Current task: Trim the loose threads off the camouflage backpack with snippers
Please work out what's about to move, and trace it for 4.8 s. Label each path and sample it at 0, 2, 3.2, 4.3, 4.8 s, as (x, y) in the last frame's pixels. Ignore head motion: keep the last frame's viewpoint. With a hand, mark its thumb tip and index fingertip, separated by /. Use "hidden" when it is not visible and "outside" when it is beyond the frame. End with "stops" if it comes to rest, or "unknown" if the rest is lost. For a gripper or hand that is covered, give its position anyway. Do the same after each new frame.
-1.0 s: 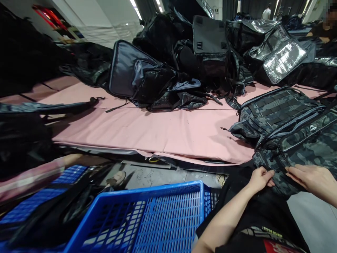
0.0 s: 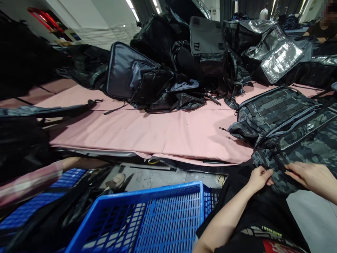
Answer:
camouflage backpack: (295, 131) hidden (283, 136) (282, 136) (293, 137)
red-handled thread snippers: (287, 169) hidden (284, 181) (269, 176) (286, 170)

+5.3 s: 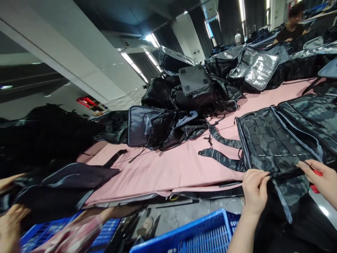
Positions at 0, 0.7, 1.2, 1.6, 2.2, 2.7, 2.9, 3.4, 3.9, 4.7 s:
camouflage backpack: (289, 141) (293, 140) (291, 139) (291, 140) (290, 140) (290, 139) (290, 139) (291, 140) (291, 140) (295, 142)
red-handled thread snippers: (291, 179) (289, 181) (297, 186) (292, 185) (293, 185) (291, 184) (295, 184) (304, 189) (295, 196) (306, 183)
left hand: (265, 177)/(269, 176) (271, 179)/(275, 179) (264, 172)/(265, 176) (265, 172)/(266, 176) (266, 174)/(267, 178) (265, 174)/(266, 178) (265, 174)/(266, 177) (265, 181)/(268, 180) (264, 184)/(269, 185) (279, 174)/(278, 175)

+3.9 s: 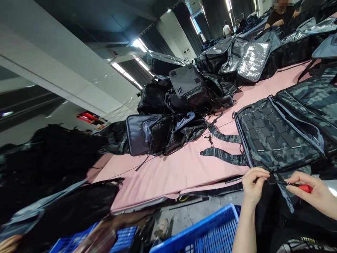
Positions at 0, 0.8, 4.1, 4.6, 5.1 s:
camouflage backpack: (288, 130) (293, 131) (302, 151) (280, 160) (273, 165)
red-handled thread snippers: (297, 186) (308, 170) hidden hidden (276, 161)
left hand: (265, 177)/(269, 178) (280, 165)/(278, 166) (248, 136)/(253, 136) (232, 151)/(236, 158) (240, 159)/(246, 164)
right hand: (289, 189)/(288, 185) (298, 172)/(302, 167) unknown

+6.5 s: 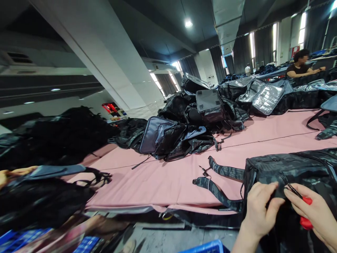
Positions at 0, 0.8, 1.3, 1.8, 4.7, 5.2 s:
camouflage backpack: (294, 190) (295, 193) (301, 193) (303, 194) (268, 157) (256, 172)
red-handled thread snippers: (299, 195) (312, 203) (312, 177) (313, 180) hidden hidden
left hand: (282, 201)/(281, 190) (268, 185)/(268, 192) (277, 188)/(277, 193) (287, 180)/(286, 182) (226, 185)/(223, 170) (226, 212)/(224, 195)
right hand: (285, 192)/(284, 189) (301, 200)/(301, 189) (300, 176)/(301, 174) (302, 179)/(303, 178) unknown

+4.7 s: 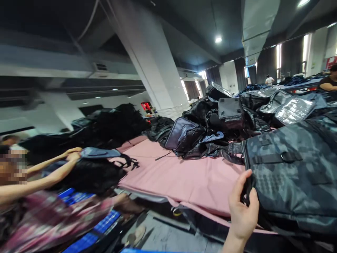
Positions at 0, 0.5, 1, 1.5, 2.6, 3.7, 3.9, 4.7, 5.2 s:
camouflage backpack: (300, 172) (282, 187) (270, 201) (279, 202) (280, 204) (284, 204) (285, 204) (283, 206) (279, 209)
left hand: (251, 192)/(249, 176) (246, 222)/(244, 203) (245, 224)/(242, 207) (246, 201)/(248, 203) (249, 199)/(248, 197) (250, 201)/(248, 198) (249, 200)/(248, 197) (243, 201)/(242, 204) (241, 201)/(242, 203)

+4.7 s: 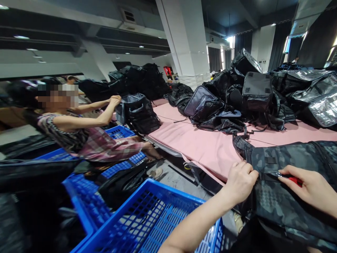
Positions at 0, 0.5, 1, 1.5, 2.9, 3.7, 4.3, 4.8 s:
camouflage backpack: (300, 192) (301, 192) (302, 192) (301, 192) (321, 185) (323, 181) (326, 179) (331, 181)
red-handled thread snippers: (285, 176) (288, 172) (287, 171) (286, 172) (321, 166) (315, 191) (310, 189) (315, 191)
left hand: (255, 175)/(254, 177) (257, 174)/(257, 176) (263, 178)/(262, 176) (257, 172)/(257, 172) (291, 177)/(289, 176) (282, 174)/(281, 174) stops
right hand: (283, 180)/(282, 175) (284, 176)/(284, 170) (283, 176)/(284, 170) (283, 176)/(283, 170) (309, 164)/(311, 160) (310, 192)/(309, 185) stops

